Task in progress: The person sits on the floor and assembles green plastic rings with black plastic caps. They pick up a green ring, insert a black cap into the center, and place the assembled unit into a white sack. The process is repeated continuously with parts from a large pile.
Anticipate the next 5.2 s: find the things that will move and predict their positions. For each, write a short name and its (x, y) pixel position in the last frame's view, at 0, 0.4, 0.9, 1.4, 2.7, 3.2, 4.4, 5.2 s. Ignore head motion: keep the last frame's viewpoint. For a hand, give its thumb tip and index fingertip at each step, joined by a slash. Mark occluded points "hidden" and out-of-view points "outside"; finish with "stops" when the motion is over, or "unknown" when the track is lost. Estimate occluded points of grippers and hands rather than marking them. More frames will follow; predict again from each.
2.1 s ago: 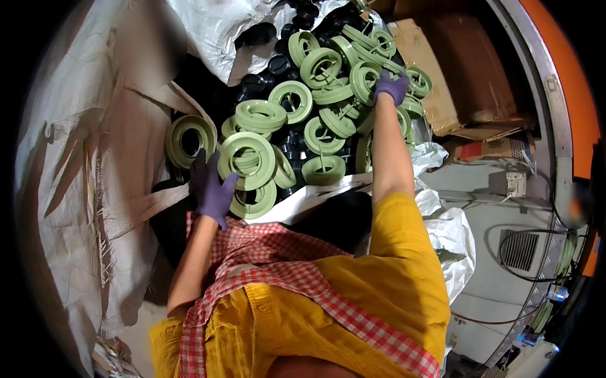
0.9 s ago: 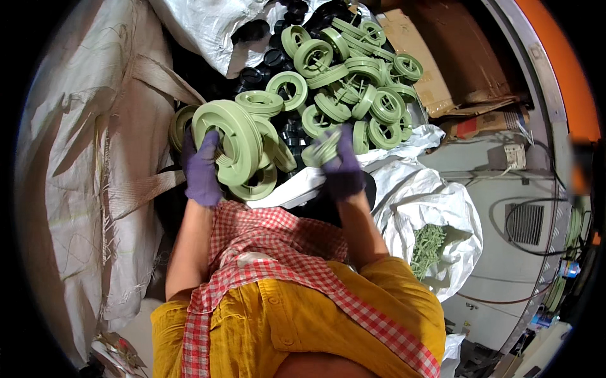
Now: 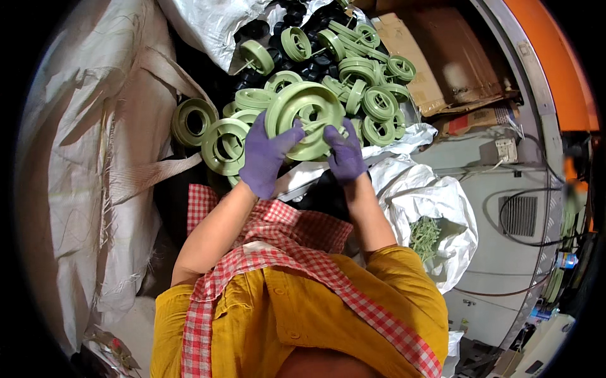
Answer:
green plastic ring: (305, 120) (289, 159) (281, 180) (296, 250) (254, 193) (261, 172) (258, 217) (263, 188)
green plastic sprue: (312, 123) (282, 156) (335, 174) hidden hidden hidden hidden hidden
left hand: (298, 134)/(288, 113) (288, 177)/(268, 145) (254, 157)/(278, 153) (283, 255)/(294, 244) (245, 203)/(249, 196) (265, 195)/(264, 173) (262, 222)/(266, 207) (274, 215)/(268, 186)
right hand: (330, 136)/(332, 120) (310, 164)/(299, 141) (348, 188)/(352, 179) (418, 259)/(427, 255) (290, 149)/(292, 140) (276, 174)/(274, 168) (269, 225)/(256, 210) (273, 206)/(272, 179)

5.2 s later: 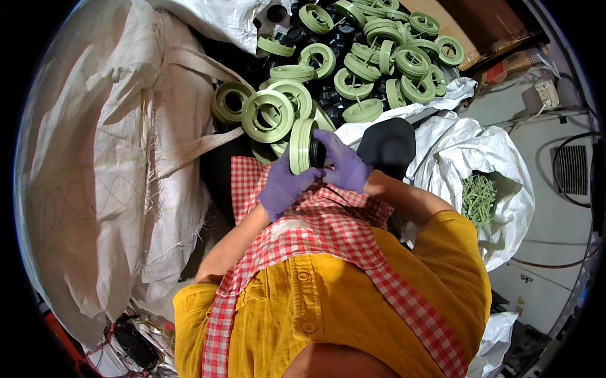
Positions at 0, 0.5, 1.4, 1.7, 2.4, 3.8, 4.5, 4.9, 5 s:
green plastic ring: (267, 116) (267, 116) (267, 116) (267, 116) (267, 116) (290, 144) (259, 141) (248, 152) (248, 152)
green plastic ring: (303, 146) (309, 145) (280, 157) (287, 140) (155, 48) hidden hidden hidden hidden
black plastic cap: (317, 151) (309, 152) (291, 155) (300, 139) (170, 44) hidden hidden hidden hidden
black plastic cap: hidden hidden hidden hidden hidden (304, 146) (271, 142) (252, 150) (252, 150)
left hand: (314, 170)/(307, 144) (316, 172)/(306, 141) (286, 152)/(289, 143) (297, 157)/(297, 146) (153, 99)/(143, 98) (304, 165)/(292, 139) (266, 158)/(259, 147) (242, 128)/(238, 110) (243, 122)/(243, 105)
right hand: (316, 165)/(311, 138) (311, 155)/(313, 140) (300, 163)/(287, 154) (303, 168)/(294, 140) (324, 112)/(328, 111) (305, 152)/(311, 131) (296, 146)/(305, 158) (325, 105)/(325, 103) (325, 103)/(326, 103)

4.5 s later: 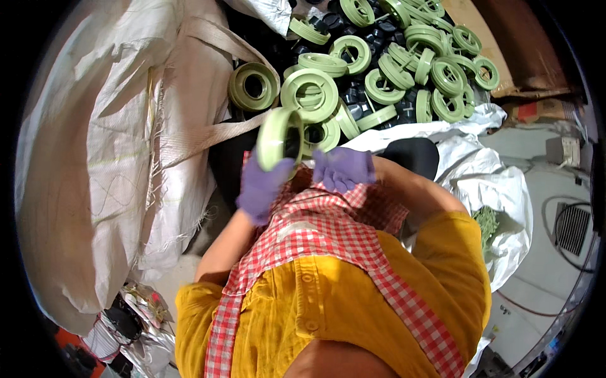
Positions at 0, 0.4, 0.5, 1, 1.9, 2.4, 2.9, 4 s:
green plastic ring: (279, 140) (265, 149) stops
green ring with black cap: (254, 86) (254, 86) (252, 85) (234, 73) hidden hidden hidden hidden
green plastic ring: (318, 134) (318, 134) (318, 134) (318, 134) (314, 128) (318, 126) (318, 152) (314, 174)
black plastic cap: (293, 143) (270, 148) stops
black plastic cap: hidden hidden hidden hidden (361, 133) (336, 138) hidden (325, 177)
left hand: (284, 161)/(278, 144) (262, 120)/(260, 99) (262, 110)/(265, 91) (252, 98)/(249, 81) (319, 160)/(313, 131) (328, 161)/(321, 141) (324, 164)/(329, 153) (310, 154)/(317, 149)
right hand: (316, 148)/(323, 160) (350, 101)/(349, 99) (350, 99)/(351, 99) (364, 107)/(369, 97) (367, 129)/(368, 118) (350, 127)/(347, 117) (331, 174)/(327, 155) (329, 192)/(320, 188)

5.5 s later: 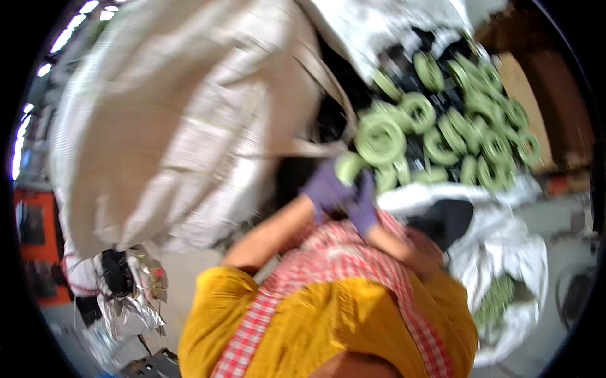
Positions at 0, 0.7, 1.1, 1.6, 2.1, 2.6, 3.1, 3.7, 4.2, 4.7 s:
green plastic ring: (381, 140) (381, 140) (367, 148) (310, 170) (313, 160) (343, 193) (346, 200) (333, 130) (326, 118) (326, 118)
green plastic ring: (391, 116) (391, 116) (391, 116) (391, 116) (391, 116) (391, 116) (391, 116) (391, 116) (369, 132) (327, 156)
black plastic cap: hidden hidden hidden hidden (331, 134) hidden hidden (339, 128) (330, 120) (330, 120)
left hand: (354, 186)/(358, 159) (193, 71)/(172, 39) (353, 177)/(371, 158) (299, 173)/(296, 166) (316, 174)/(328, 170) (346, 191)/(353, 181) (350, 205)/(357, 188) (331, 135)/(322, 123) (355, 140)/(360, 135) (329, 166)/(332, 157)
right hand: (341, 187)/(359, 163) (384, 86)/(405, 74) (376, 149)/(382, 142) (316, 121)/(314, 108) (332, 139)/(333, 116) (355, 209)/(349, 199) (356, 210)/(348, 202) (375, 149)/(380, 136) (408, 118)/(382, 117) (398, 133)/(401, 127)

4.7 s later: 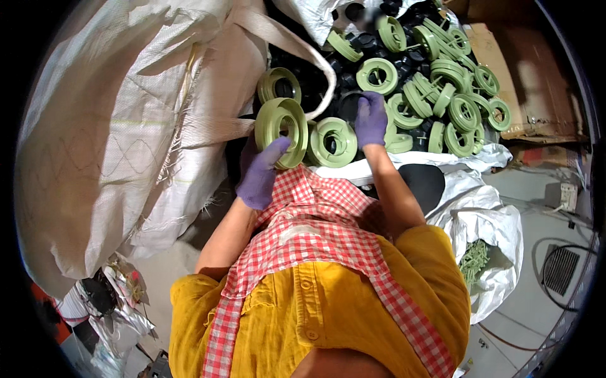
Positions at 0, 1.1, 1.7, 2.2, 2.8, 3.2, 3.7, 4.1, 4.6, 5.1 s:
green plastic ring: (281, 132) (302, 135) (293, 88) stops
green plastic ring: (370, 116) (370, 116) (342, 112) (296, 129) (324, 153) (320, 155) (319, 164) (321, 146) (315, 167) (316, 164)
black plastic cap: (350, 107) (315, 136) (297, 87) stops
black plastic cap: hidden hidden hidden (362, 100) (338, 151) (334, 158) (334, 155) (334, 153) hidden hidden
left hand: (284, 145)/(287, 133) (310, 146)/(305, 126) (322, 110)/(333, 109) (304, 142)/(304, 132) (332, 164)/(335, 151) (331, 167)/(332, 154) (331, 159)/(331, 158) (334, 168)/(331, 153) (324, 160)/(326, 159) (319, 154)/(323, 155)
right hand: (360, 99)/(364, 93) (328, 151)/(326, 148) (375, 86)/(356, 94) (352, 100)/(361, 96) (334, 172)/(339, 161) (334, 175)/(332, 142) (333, 183)/(327, 161) (327, 166)/(326, 144) (333, 185)/(319, 172) (330, 175)/(317, 166)

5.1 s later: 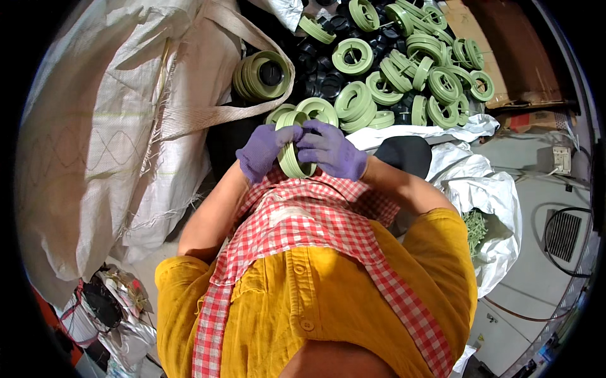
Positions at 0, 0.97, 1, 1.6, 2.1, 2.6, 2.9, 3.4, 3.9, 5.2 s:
green plastic ring: (295, 145) (299, 123) (302, 125) (298, 125) (267, 80) (272, 75) stops
green plastic ring: (353, 101) (353, 101) (353, 101) (353, 101) (357, 98) (336, 91) (301, 119) (308, 112) (299, 145) (292, 114)
black plastic cap: hidden (311, 129) (314, 131) (312, 126) (272, 81) (276, 75) stops
black plastic cap: hidden hidden hidden hidden hidden hidden hidden (319, 114) hidden (303, 117)
left hand: (297, 133)/(301, 135) (309, 140)/(305, 127) (309, 142)/(305, 129) (306, 141)/(304, 125) (257, 82)/(247, 68) (295, 91)/(294, 82) (290, 114)/(302, 115) (313, 123)/(309, 104) (298, 132)/(307, 128) (300, 130)/(297, 115)
right hand: (311, 154)/(296, 145) (310, 137)/(305, 126) (309, 135)/(304, 125) (314, 134)/(317, 111) (328, 115)/(335, 102) (346, 86)/(342, 82) (334, 90)/(329, 79) (325, 106)/(322, 96) (309, 163)/(297, 149) (308, 132)/(309, 143)

